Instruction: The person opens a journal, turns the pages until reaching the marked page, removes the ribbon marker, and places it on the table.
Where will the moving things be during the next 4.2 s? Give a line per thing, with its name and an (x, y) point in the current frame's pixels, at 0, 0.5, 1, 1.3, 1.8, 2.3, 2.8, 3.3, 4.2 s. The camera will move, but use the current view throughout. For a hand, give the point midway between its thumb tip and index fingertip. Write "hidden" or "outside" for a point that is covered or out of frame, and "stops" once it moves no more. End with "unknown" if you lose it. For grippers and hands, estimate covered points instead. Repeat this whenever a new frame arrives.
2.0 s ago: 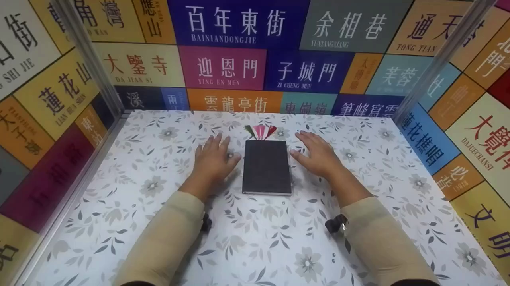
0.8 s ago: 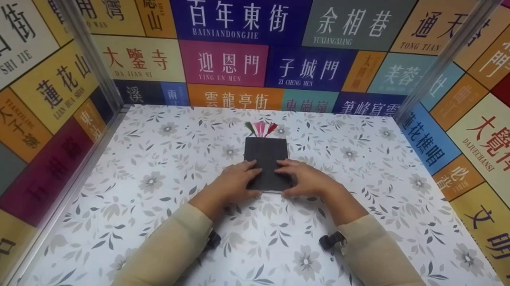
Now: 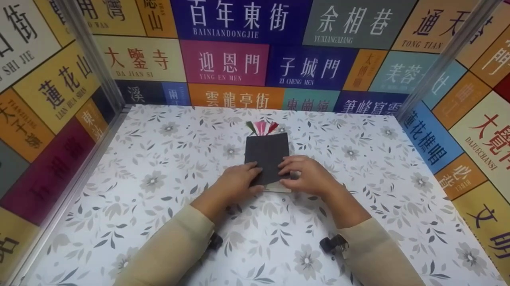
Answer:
black-covered journal: (267, 162) (266, 160) (264, 160) (264, 162) (252, 161) (246, 161) stops
left hand: (268, 174) (266, 170) (266, 162) (260, 161) (239, 154) (234, 165) (237, 169) stops
right hand: (286, 175) (283, 170) (283, 162) (283, 166) (285, 177) (287, 178) (285, 179) (285, 181) (285, 174)

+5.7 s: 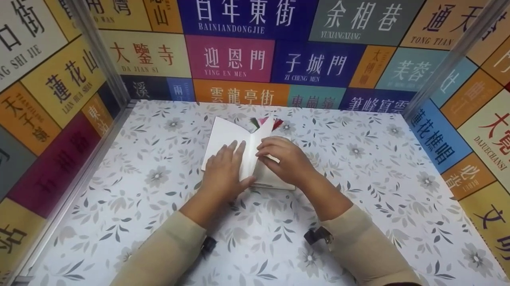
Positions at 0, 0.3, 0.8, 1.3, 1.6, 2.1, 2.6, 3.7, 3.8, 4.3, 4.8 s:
left hand: (254, 156) (252, 153) (248, 149) (247, 154) (246, 158) (243, 166) (244, 168) (244, 168) (245, 169) (250, 169) (254, 160)
right hand: (264, 153) (266, 153) (272, 153) (277, 156) (280, 160) (284, 171) (285, 176) (288, 167) (287, 166) (282, 157) (275, 152)

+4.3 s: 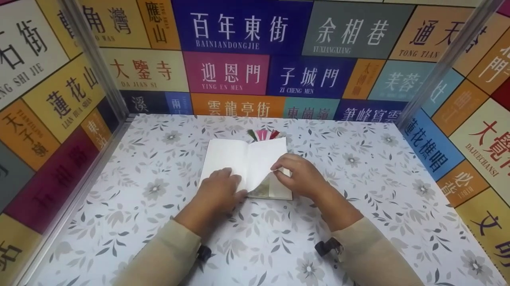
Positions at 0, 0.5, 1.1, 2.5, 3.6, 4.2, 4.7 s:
pale yellow bookmark with pink tassel: (261, 188) (261, 188) (261, 188) (258, 171) (280, 171) (285, 169) (304, 138)
left hand: (247, 180) (251, 171) (249, 166) (244, 182) stops
right hand: (279, 168) (271, 163) (269, 159) (269, 170) (287, 167) (296, 153) (316, 127)

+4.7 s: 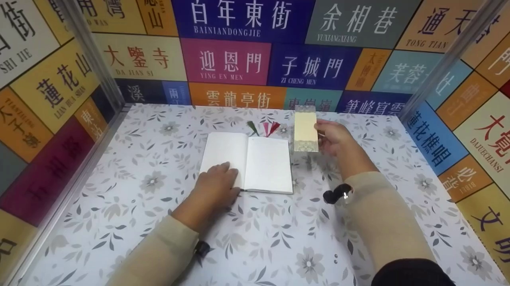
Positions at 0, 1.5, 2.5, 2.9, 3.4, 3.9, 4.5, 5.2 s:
pale yellow bookmark with pink tassel: (306, 131) (308, 152) stops
left hand: (243, 176) (242, 176) (242, 175) (243, 177) (242, 177) (243, 176) (245, 174) (250, 161)
right hand: (318, 120) (321, 142) (299, 152) (287, 168) (284, 181) (287, 182) (283, 167) (267, 159)

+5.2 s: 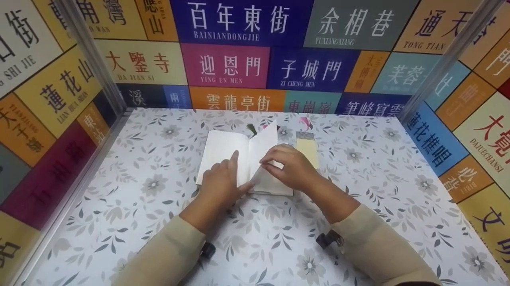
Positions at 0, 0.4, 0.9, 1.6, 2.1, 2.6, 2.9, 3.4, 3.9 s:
left hand: (250, 163) (247, 159) (250, 160) (246, 167) (243, 170) (244, 171) (245, 174) stops
right hand: (267, 161) (267, 157) (264, 168) (279, 177) (285, 180) (288, 184) (290, 182) (288, 174) (281, 164)

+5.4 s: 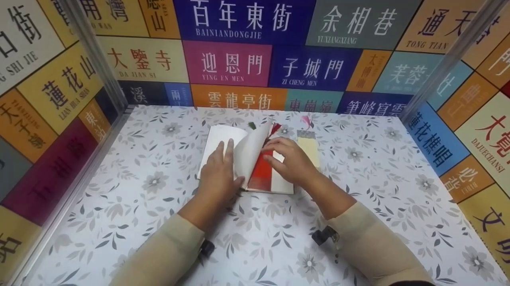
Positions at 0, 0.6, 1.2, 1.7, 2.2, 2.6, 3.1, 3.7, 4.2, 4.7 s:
red bookmark with pink tassel: (261, 171) (261, 171) (258, 165) (264, 165) (267, 165) (271, 164) (278, 161) stops
left hand: (243, 156) (251, 170) (249, 169) (247, 172) stops
right hand: (268, 151) (270, 156) (264, 160) (268, 162) (276, 162) (272, 163) (285, 157) (288, 158) (289, 160) (285, 162)

